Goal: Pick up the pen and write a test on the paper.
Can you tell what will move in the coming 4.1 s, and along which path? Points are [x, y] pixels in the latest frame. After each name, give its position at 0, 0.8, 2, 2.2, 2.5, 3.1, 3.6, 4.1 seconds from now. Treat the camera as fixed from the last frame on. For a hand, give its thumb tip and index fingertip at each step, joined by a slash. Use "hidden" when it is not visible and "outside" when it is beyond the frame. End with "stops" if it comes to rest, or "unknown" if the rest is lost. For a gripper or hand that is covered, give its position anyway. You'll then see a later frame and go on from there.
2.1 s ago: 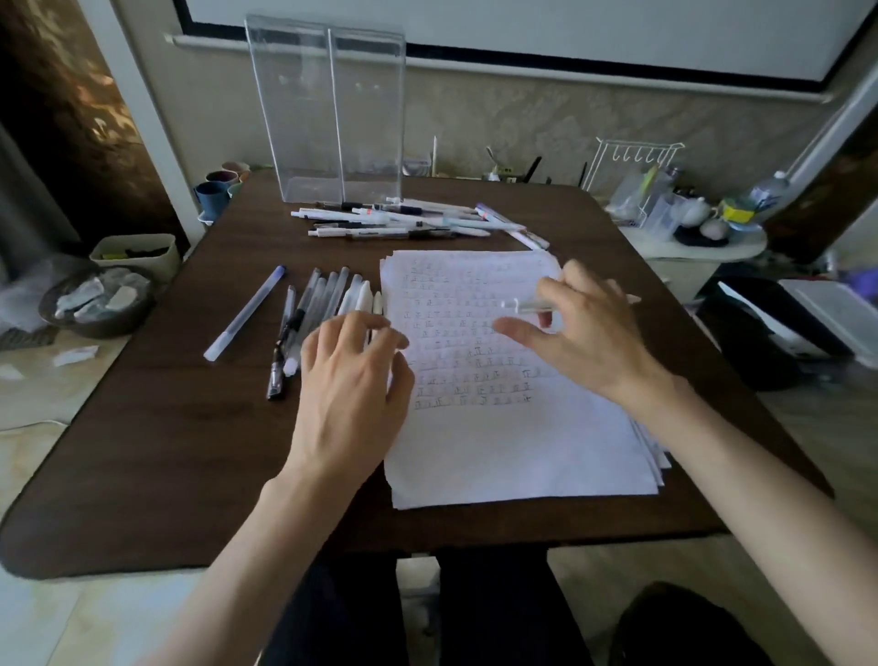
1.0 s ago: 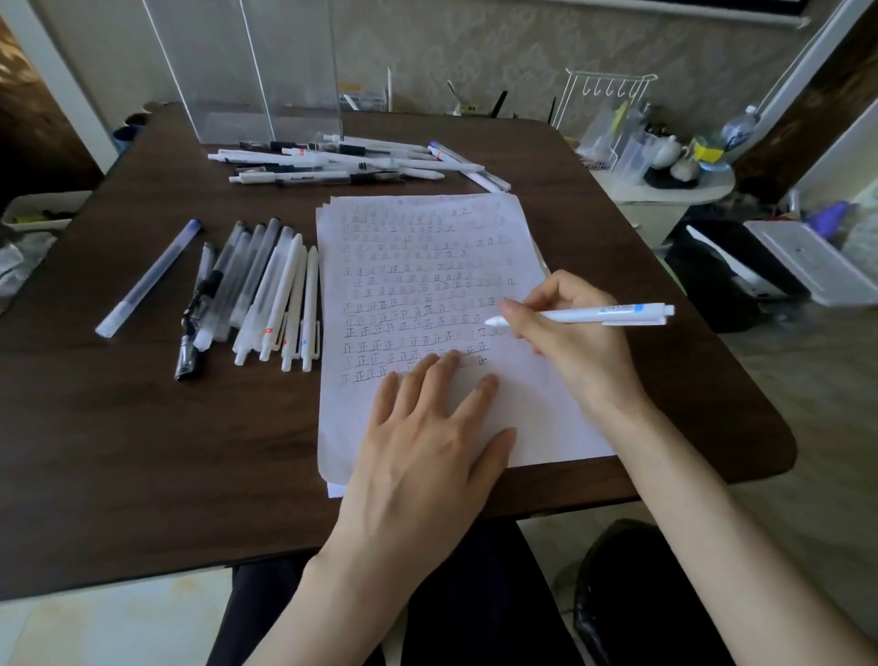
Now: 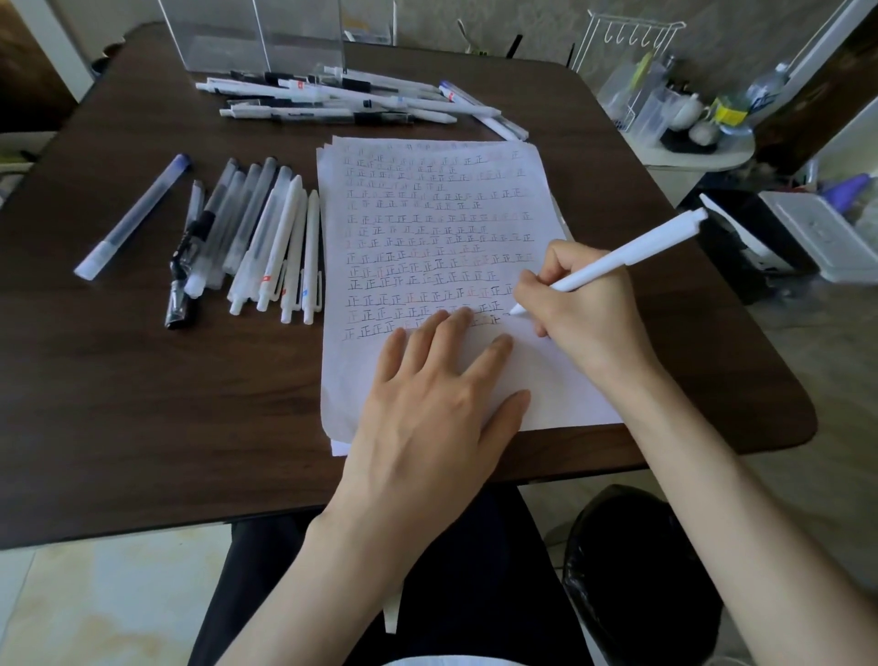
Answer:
white click pen with blue label: [610, 261] [607, 257] [301, 200] [215, 155] [230, 179] [228, 209] stops
clear pen with black grip: [329, 115] [329, 115] [329, 115] [329, 115] [329, 115] [346, 61] [544, 239] [557, 261]
black pen cap: hidden hidden hidden hidden hidden hidden [457, 269] [472, 296]
left hand: [510, 390]/[486, 345] [513, 389]/[489, 347] [373, 283]/[333, 197] [270, 225]/[247, 169] [268, 233]/[262, 223] [266, 242]/[257, 229] [474, 268]/[458, 269] [495, 303]/[470, 302]
right hand: [523, 278]/[552, 298] [524, 284]/[553, 299] [416, 241]/[398, 204] [371, 194]/[348, 170] [370, 111]/[347, 108] [351, 61]/[360, 56] [523, 244]/[529, 247] [508, 272]/[505, 270]

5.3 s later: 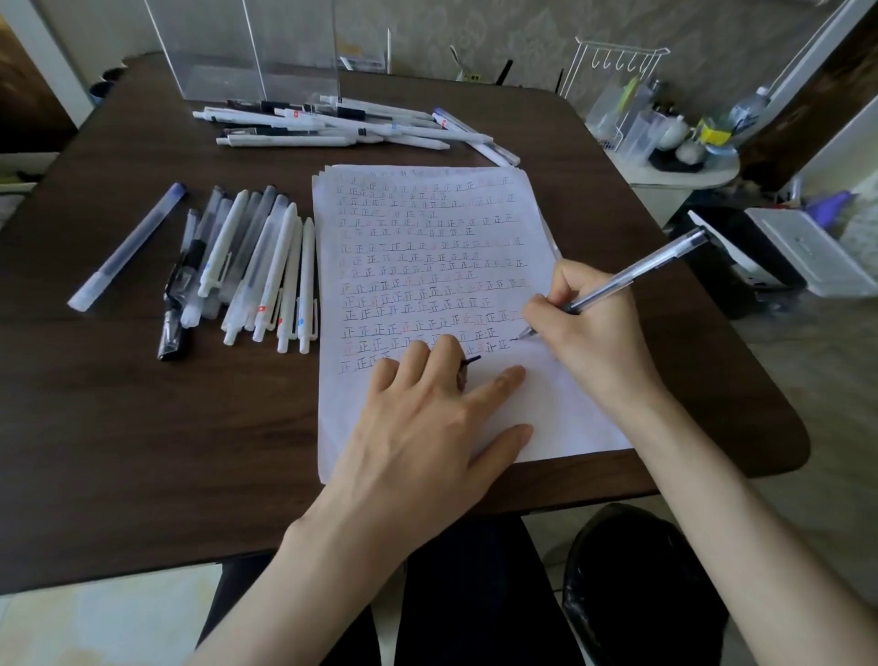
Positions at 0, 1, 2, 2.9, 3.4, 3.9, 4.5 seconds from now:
clear pen with black grip: [615, 284] [611, 281] [528, 302] [354, 173] [263, 230] [252, 240] [252, 240]
black pen cap: [466, 365] [460, 363] [373, 328] [294, 264] [239, 270] hidden hidden
white click pen: [285, 140] [285, 140] [285, 140] [285, 140] [285, 140] [282, 154] [531, 231]
left hand: [523, 416]/[507, 362] [519, 414]/[509, 350] [396, 339]/[388, 345] [311, 264]/[318, 203] [246, 259]/[227, 243] [258, 269]/[238, 249] [274, 271]/[264, 245]
right hand: [529, 302]/[558, 322] [526, 306]/[558, 323] [479, 248]/[460, 303] [298, 158]/[314, 246] [344, 134]/[343, 154] [280, 148]/[292, 143] [438, 230]/[488, 267]

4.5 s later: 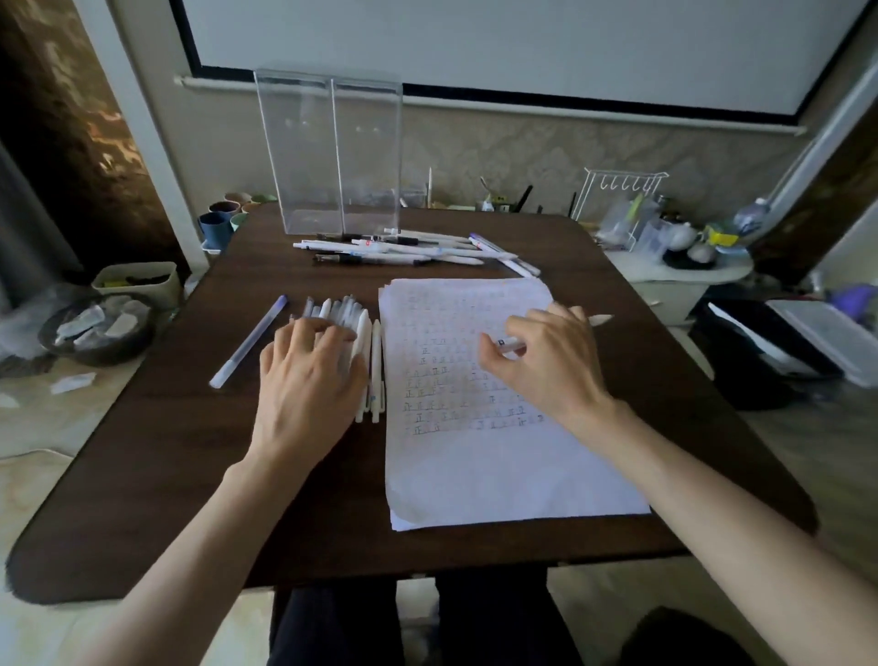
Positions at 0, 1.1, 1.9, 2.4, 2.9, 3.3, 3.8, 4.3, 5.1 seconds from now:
white click pen: [551, 332] [621, 372] [623, 373] [637, 380] [477, 411] [335, 320] [342, 320] [338, 340] [338, 340]
clear pen with black grip: [373, 260] [373, 260] [373, 260] [373, 260] [373, 260] [373, 260] [373, 260] [375, 254] [546, 373]
black pen cap: [327, 258] [327, 258] [327, 258] [327, 258] [327, 258] [327, 258] [327, 258] [338, 252] [479, 372]
left hand: [357, 361]/[349, 341] [619, 548]/[592, 477] [615, 548]/[589, 477] [623, 543]/[594, 473] [507, 496]/[502, 426] [366, 383]/[356, 331] [364, 361]/[370, 330] [361, 354]/[369, 326] [485, 372]/[476, 363]
right hand: [480, 331]/[519, 359] [556, 384]/[584, 401] [559, 389]/[582, 403] [550, 365]/[574, 385] [470, 367]/[454, 349] [392, 328]/[393, 283] [402, 262]/[388, 256] [373, 251]/[375, 246] [554, 374]/[558, 372]

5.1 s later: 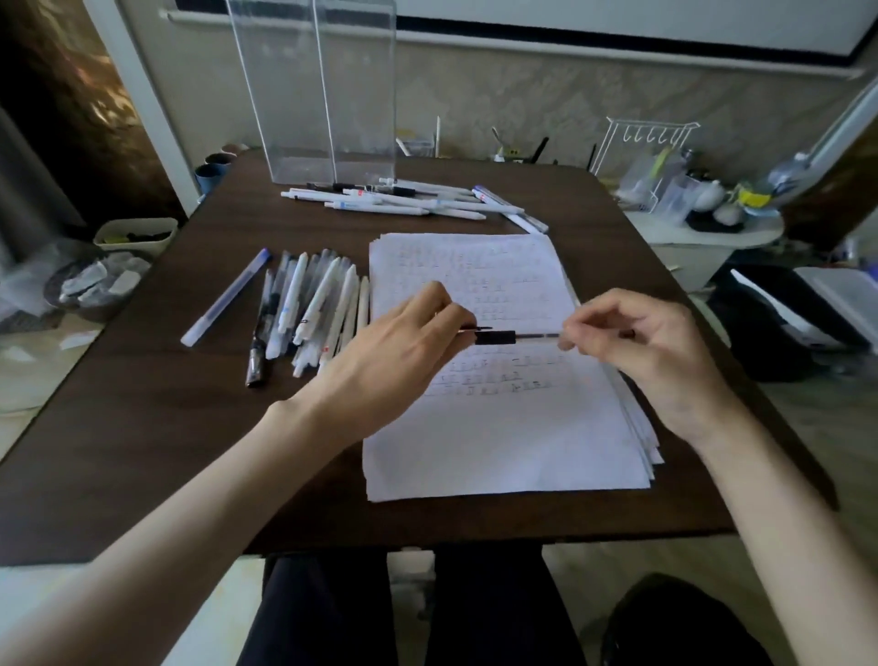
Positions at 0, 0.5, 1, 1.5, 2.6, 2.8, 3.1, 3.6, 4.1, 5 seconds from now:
clear pen with black grip: [542, 336] [575, 368] [641, 357] [653, 343] [650, 341] [663, 340] [629, 346] [577, 335] [552, 327] [295, 232]
black pen cap: [466, 334] [501, 370] [462, 358] [478, 397] [486, 399] [465, 353] [458, 342] [446, 345] [461, 361] [263, 264]
left hand: [474, 334]/[467, 325] [516, 377]/[496, 377] [521, 377]/[485, 327] [527, 454]/[537, 400] [494, 409]/[511, 369] [459, 365]/[472, 358] [464, 355]/[455, 347] [470, 356]/[463, 345] [478, 363]/[451, 367] [267, 269]/[262, 268]
right hand: [550, 338]/[555, 336] [538, 364]/[542, 369] [592, 327]/[555, 336] [572, 351]/[599, 374] [571, 355]/[600, 373] [579, 342]/[611, 367] [565, 294]/[538, 328] [529, 305]/[520, 342] [495, 297]/[495, 346] [416, 257]/[407, 291]

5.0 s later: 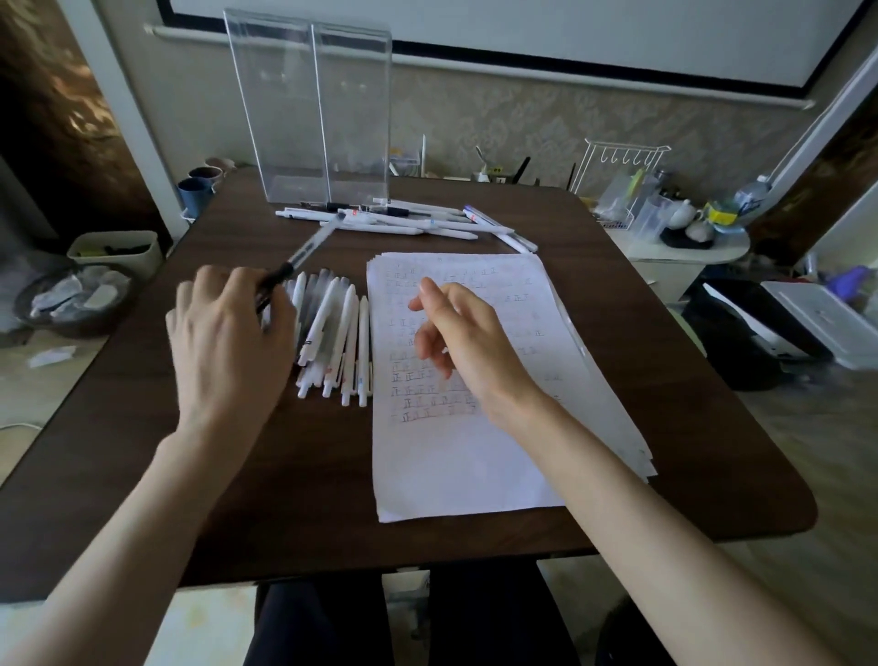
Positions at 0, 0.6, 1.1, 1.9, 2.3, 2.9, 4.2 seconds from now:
clear pen with black grip: [300, 255] [283, 300] [280, 305] [276, 313] stops
white click pen: [391, 228] [391, 228] [379, 230] [478, 380] [496, 356] [485, 375] [486, 379]
left hand: [271, 291]/[265, 290] [300, 309]/[280, 288] [297, 308]/[281, 298] [361, 428]/[367, 411] [393, 489]/[383, 441] [387, 495]/[389, 457] [386, 489]/[388, 451]
right hand: [420, 280]/[409, 312] [409, 224]/[401, 224] [369, 222]/[376, 217] [413, 390]/[464, 408] [445, 314]/[413, 364] [411, 394]/[437, 411] [407, 405]/[437, 414]

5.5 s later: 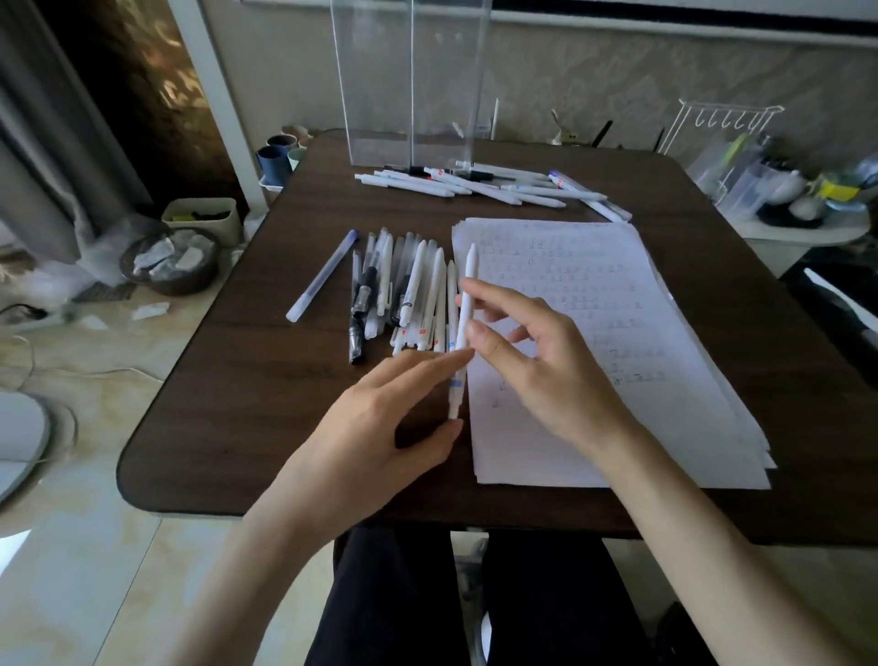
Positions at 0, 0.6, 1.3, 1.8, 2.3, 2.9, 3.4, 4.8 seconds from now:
white click pen: [464, 330] [401, 267] stops
white click pen: [412, 187] [412, 187] [429, 166] [586, 324] [661, 314] [613, 361] [612, 360] [503, 401]
left hand: [460, 423]/[477, 347] [395, 314]/[396, 274] [389, 308]/[391, 276] [450, 384]/[458, 370] [500, 452]/[503, 437] [487, 462]/[500, 423] [486, 462]/[500, 422] [513, 498]/[519, 423]
right hand: [465, 323]/[452, 271] [450, 198]/[431, 195] [456, 180]/[446, 168] [524, 334]/[585, 350] [615, 299]/[584, 304] [523, 366]/[561, 389] [525, 371]/[565, 391] [509, 369]/[494, 338]

